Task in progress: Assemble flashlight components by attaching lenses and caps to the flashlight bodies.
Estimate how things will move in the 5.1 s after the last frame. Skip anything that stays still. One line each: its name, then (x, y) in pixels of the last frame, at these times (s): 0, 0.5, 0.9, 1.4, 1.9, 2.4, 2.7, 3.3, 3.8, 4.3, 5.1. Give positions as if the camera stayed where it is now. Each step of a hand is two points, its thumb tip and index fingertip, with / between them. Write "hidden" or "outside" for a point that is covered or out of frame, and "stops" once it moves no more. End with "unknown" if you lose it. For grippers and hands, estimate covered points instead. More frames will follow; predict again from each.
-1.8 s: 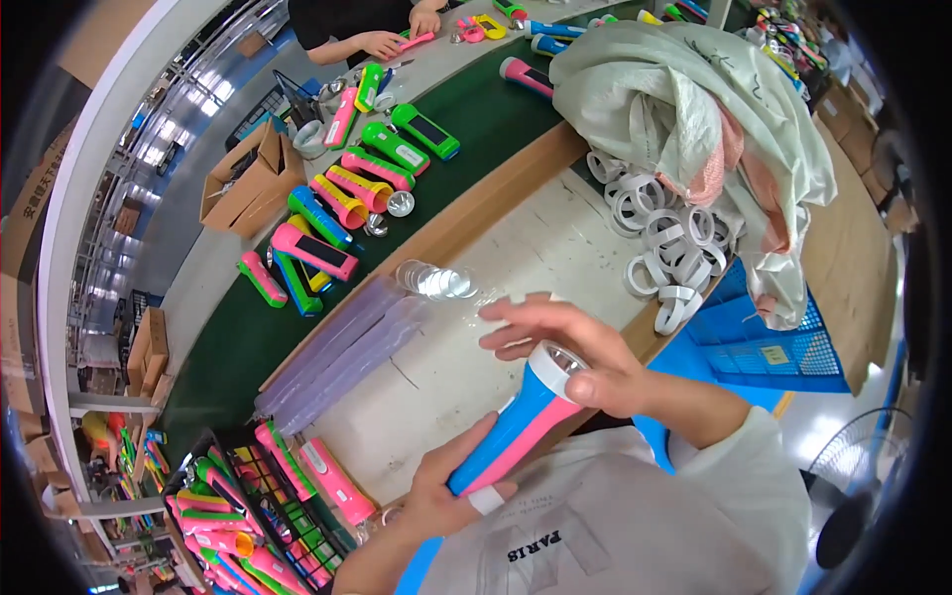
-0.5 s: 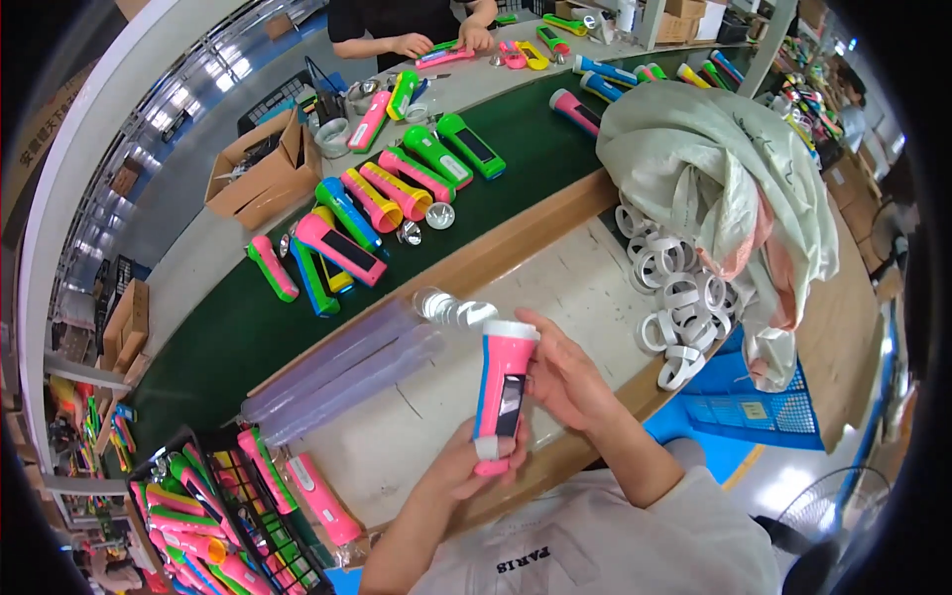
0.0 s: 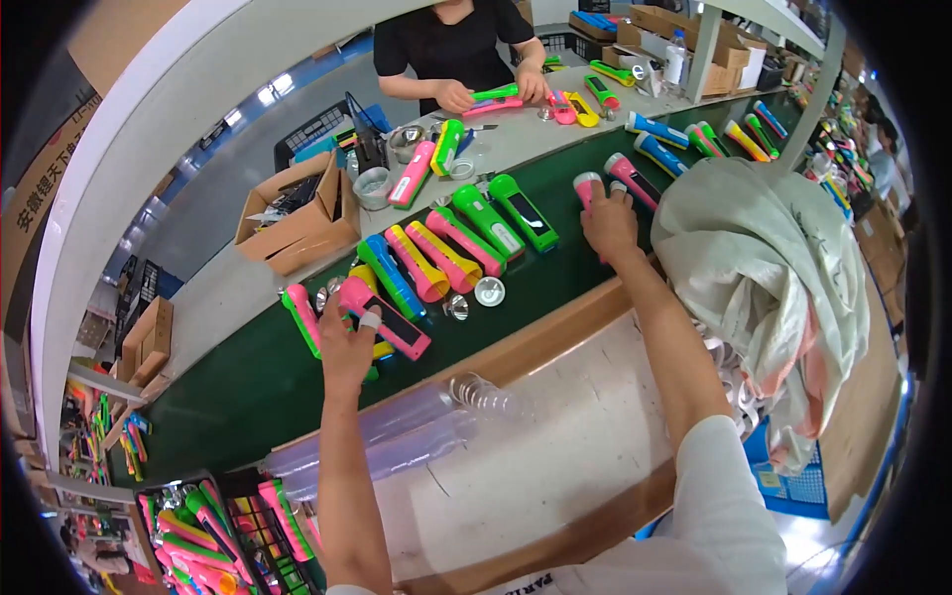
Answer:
blue and pink flashlight with white cap: (597, 208) (652, 203) stops
pink and blue flashlight body: (384, 318) (387, 316) (304, 306) (234, 337) stops
pink and green flashlight: (302, 318) (302, 318) (302, 310) (302, 297) (278, 429) stops
green and blue flashlight: (362, 414) (362, 414) (362, 414) (351, 353) (318, 380) stops
yellow and blue flashlight body: (366, 283) (366, 283) (366, 283) (353, 310) (353, 319) (438, 280) (600, 354) (614, 380) stops
blue and green flashlight: (391, 277) (391, 277) (391, 277) (376, 290) (362, 282) (381, 195) (475, 239) (475, 239) (557, 215) (554, 346) (565, 522)
yellow and pink flashlight: (416, 263) (416, 263) (416, 263) (400, 273) (385, 263) (439, 162) (580, 273) (554, 280) stops
pink and yellow flashlight body: (443, 256) (443, 256) (443, 256) (430, 281) (402, 319) (482, 287) (626, 358) (650, 328) stops
green and pink flashlight body: (466, 241) (466, 241) (464, 247) (444, 262) (430, 327) (515, 287) (649, 378) (642, 427) (653, 410) (623, 305) (623, 305)
green flashlight body: (488, 222) (474, 221) (467, 227) (448, 244) (406, 265) (486, 152) (637, 263) (664, 274) stops
green flashlight body with black panel: (524, 213) (498, 211) (479, 219) (465, 230) (425, 270) (528, 205) (661, 300) (683, 363) stops
white ring cap: hidden hidden hidden hidden hidden hidden hidden hidden hidden (655, 452) (617, 444)
left hand: (374, 310)/(340, 290) (394, 309)/(342, 301) (310, 315)/(294, 283) (344, 310)/(333, 287) (350, 293)/(344, 283) (488, 264)/(442, 196) (641, 340)/(595, 289) (548, 319)/(548, 298) (579, 242)/(570, 227) (542, 425)/(533, 405) (515, 430)/(533, 419)
right hand: (583, 213)/(600, 187) (483, 225)/(497, 218) (465, 236)/(473, 222) (458, 237)/(459, 231) (406, 274)/(404, 265) (511, 220)/(499, 184) (649, 303)/(640, 283) (637, 468)/(655, 432) (649, 458)/(671, 426) (675, 393)/(692, 373) (607, 464)/(614, 439)

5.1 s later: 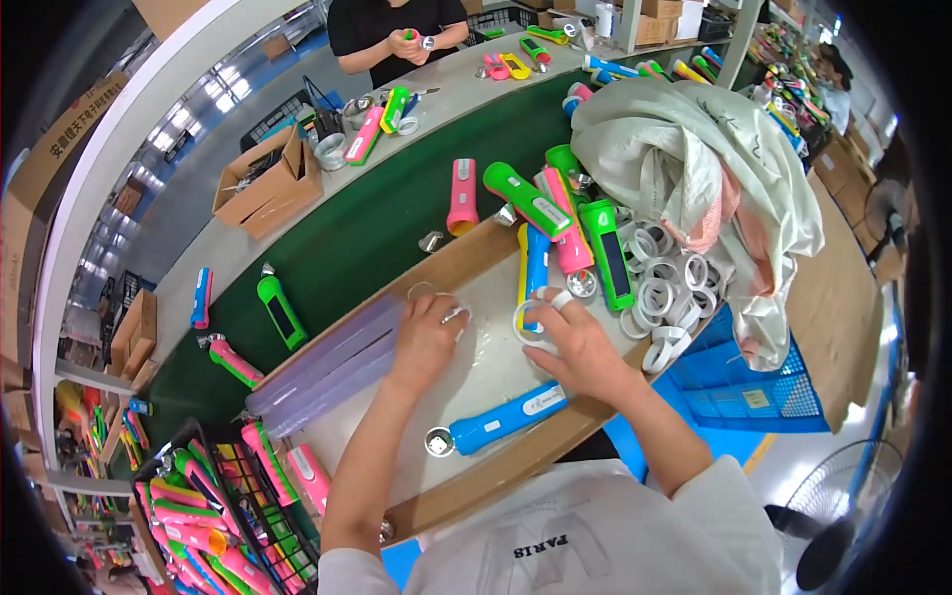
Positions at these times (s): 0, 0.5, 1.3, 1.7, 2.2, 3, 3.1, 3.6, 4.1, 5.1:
yellow and blue flashlight body: (533, 271) (533, 271) (533, 271) (533, 271) (533, 271) (533, 271) (533, 271) (533, 271) (533, 271) (506, 284)
yellow and pink flashlight: (463, 196) (463, 196) (394, 226) (414, 284) (398, 391) (441, 400) (434, 411) (458, 417) (460, 443) (353, 229)
white ring cap: (534, 321) (496, 299) (462, 337) (451, 378) (485, 375) (477, 361) (474, 361) (465, 361) (475, 407) (347, 199)
left hand: (448, 332)/(462, 318) (444, 220)/(446, 206) (411, 283)/(396, 228) (438, 342)/(397, 279) (464, 402)/(407, 357) (419, 450)/(435, 402) (431, 462)/(423, 400) (497, 466)/(473, 426) (491, 467)/(471, 436) (448, 334)/(462, 308)
right hand: (533, 349)/(532, 318) (492, 329)/(494, 263) (460, 365)/(464, 295) (454, 404)/(449, 364) (461, 392)/(464, 337) (464, 332)/(446, 350) (470, 329)/(439, 340) (468, 368)/(450, 346) (481, 408)/(493, 392) (517, 344)/(513, 321)

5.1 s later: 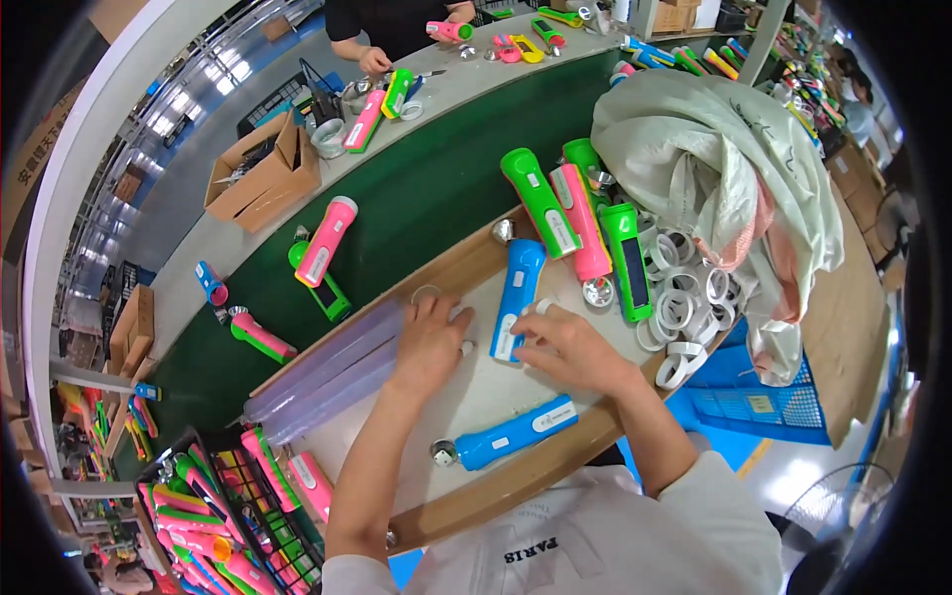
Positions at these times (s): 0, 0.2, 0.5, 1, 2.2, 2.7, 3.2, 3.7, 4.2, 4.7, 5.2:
green and blue flashlight: (323, 289) (323, 289) (323, 289) (323, 289) (376, 402) (372, 456) (401, 496) (455, 424) (455, 467) (471, 455) (477, 547)
white ring cap: hidden hidden (682, 308) (488, 325) (465, 331) (470, 378) (495, 428) (502, 378) (516, 405) (535, 446) (559, 497)
left hand: (452, 339)/(467, 313) (430, 362)/(451, 342) (447, 350)/(456, 331) (432, 361)/(422, 339) (357, 459)/(352, 383) (358, 500)/(370, 438) (393, 526)/(406, 487) (428, 466)/(461, 430) (458, 495)/(467, 451) (460, 474)/(461, 421) (474, 543)/(480, 495)
right hand: (525, 357)/(522, 332) (578, 361)/(593, 338) (650, 354)/(660, 341) (491, 355)/(484, 313) (461, 367)/(458, 293) (481, 421)/(451, 354) (497, 468)/(449, 406) (475, 344)/(454, 361) (519, 416)/(476, 403) (520, 417)/(477, 390) (552, 518)/(500, 488)

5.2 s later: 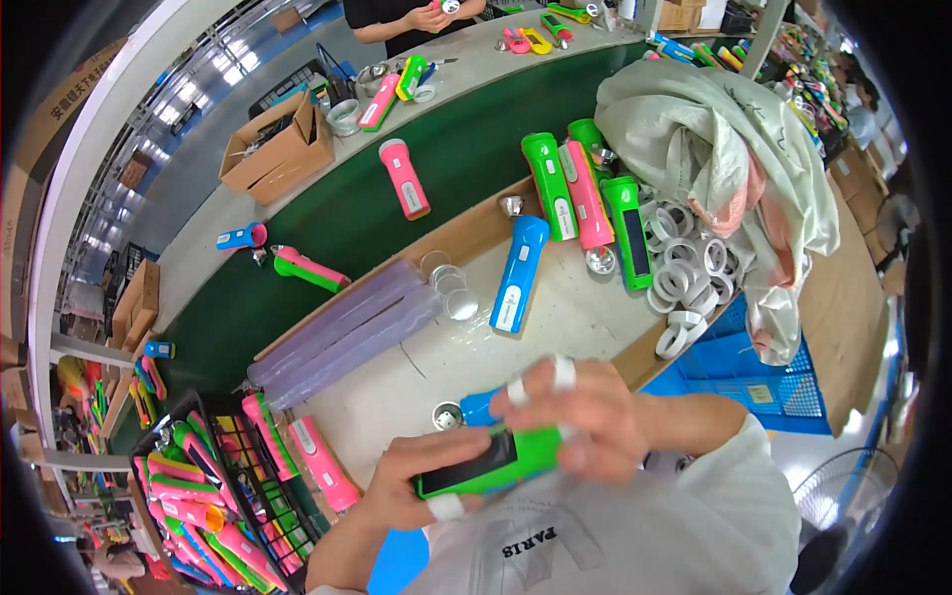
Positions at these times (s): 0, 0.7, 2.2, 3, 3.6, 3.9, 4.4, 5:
green and blue flashlight: (488, 460) (484, 396) (390, 175) stops
blue and green flashlight: (483, 408) (483, 408) (483, 408) (472, 368) (387, 285) (462, 360) (396, 414) (430, 513)
white ring cap: (567, 434) (493, 326) (365, 158) stops
white ring cap: hidden hidden (496, 297) (515, 266) (469, 325) (474, 337) (484, 362) (497, 342)
left hand: (477, 500)/(486, 443) (449, 407)/(502, 397) (484, 347)/(459, 313) (456, 426)/(445, 369) (447, 347)/(398, 290) (493, 397)/(453, 340) (475, 412)/(421, 371) (428, 541)/(437, 481)
right hand: (561, 451)/(508, 421) (516, 310)/(475, 302) (520, 264)/(498, 286) (543, 238)/(520, 262) (477, 297)/(439, 310) (468, 324)/(439, 328) (455, 380)/(446, 339) (481, 478)/(454, 431)

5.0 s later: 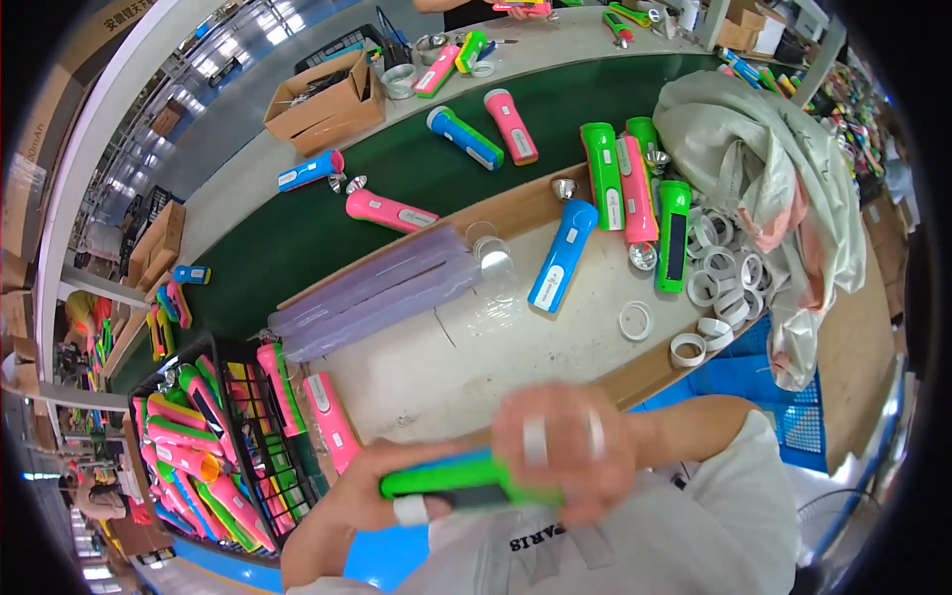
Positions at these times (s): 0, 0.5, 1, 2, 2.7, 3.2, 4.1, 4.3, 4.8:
blue and green flashlight: (469, 479) (515, 335) (521, 328) (534, 382) (513, 391) (535, 428) (505, 379) (462, 337) (374, 174)
white ring cap: (554, 306) (554, 299) (554, 310) (554, 340) (520, 319) (536, 365) (517, 316) (482, 271) (346, 161)
white ring cap: (635, 320) (635, 320) (635, 320) (635, 320) (635, 320) (635, 320) (635, 320) (635, 320) (651, 307)
left hand: (444, 513)/(464, 450) (456, 390)/(493, 341) (486, 377)/(485, 332) (536, 428)/(523, 403) (516, 438)/(541, 399) (556, 478)/(558, 445) (509, 428)/(511, 385) (419, 368)/(475, 355) (502, 302)/(520, 278)
right hand: (525, 448)/(501, 397) (538, 277)/(511, 303) (536, 268)/(513, 288) (539, 348)/(561, 336) (560, 321)/(520, 308) (541, 365)/(531, 347) (545, 315)/(520, 314) (547, 321)/(540, 305) (618, 349)/(632, 322)

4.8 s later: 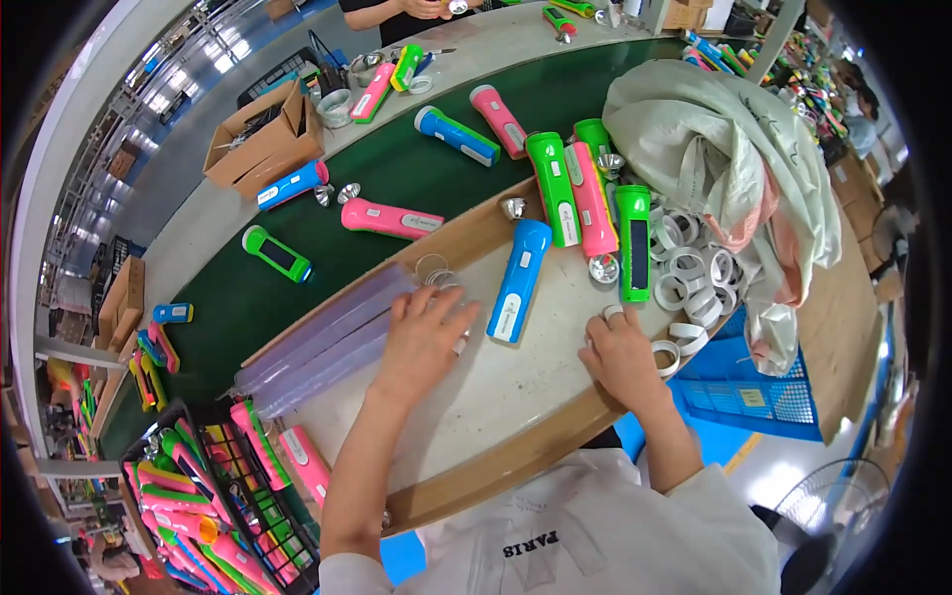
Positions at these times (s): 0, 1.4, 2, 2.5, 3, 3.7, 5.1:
pink and green flashlight: (391, 220) (359, 217) (417, 435) (404, 425) (456, 512) (474, 417) (492, 424)
white ring cap: (614, 317) (513, 309) (497, 348) (487, 374) (505, 383) (526, 393) (502, 388)
left hand: (457, 336)/(471, 310) (386, 260)/(375, 218) (382, 491)/(392, 422) (380, 486)/(377, 425) (432, 545)/(451, 512) (443, 465)/(475, 437) (522, 478)/(504, 432)
right hand: (586, 363)/(597, 334) (502, 344)/(510, 277) (490, 383)/(496, 299) (489, 404)/(477, 349) (544, 575)/(486, 519) (481, 348)/(463, 384) (510, 386)/(484, 353)

